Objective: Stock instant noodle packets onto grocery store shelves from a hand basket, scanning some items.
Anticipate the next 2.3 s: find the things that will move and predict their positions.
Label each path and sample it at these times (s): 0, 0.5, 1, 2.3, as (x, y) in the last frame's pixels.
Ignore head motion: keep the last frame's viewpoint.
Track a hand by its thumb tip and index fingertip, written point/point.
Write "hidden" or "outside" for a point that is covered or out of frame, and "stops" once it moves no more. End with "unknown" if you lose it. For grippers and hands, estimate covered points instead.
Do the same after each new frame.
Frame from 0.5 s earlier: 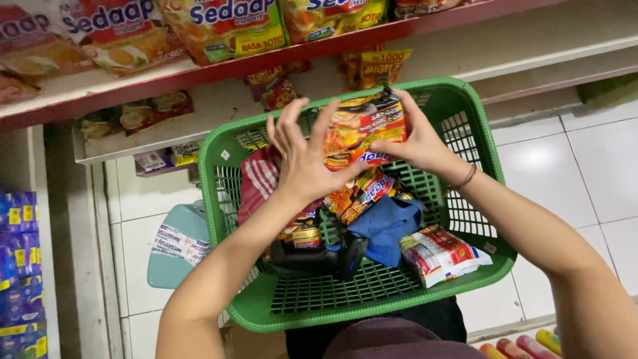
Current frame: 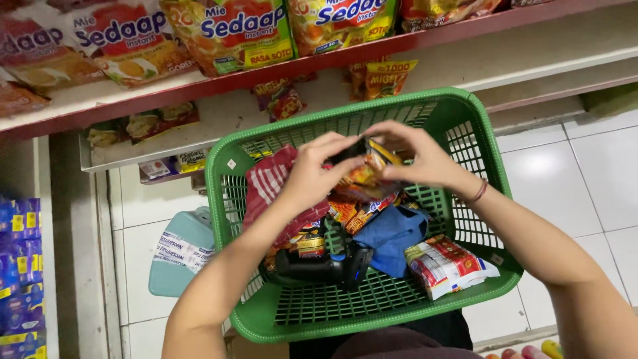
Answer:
red-orange Sedaap noodle packets: (367, 168) (380, 126) (428, 105) hidden
left hand: (356, 158)/(354, 134) (361, 164)/(344, 115) (390, 136)/(379, 93) (398, 99)/(399, 63)
right hand: (378, 175)/(369, 136) (394, 140)/(385, 118) (440, 131)/(451, 82) (441, 92)/(450, 69)

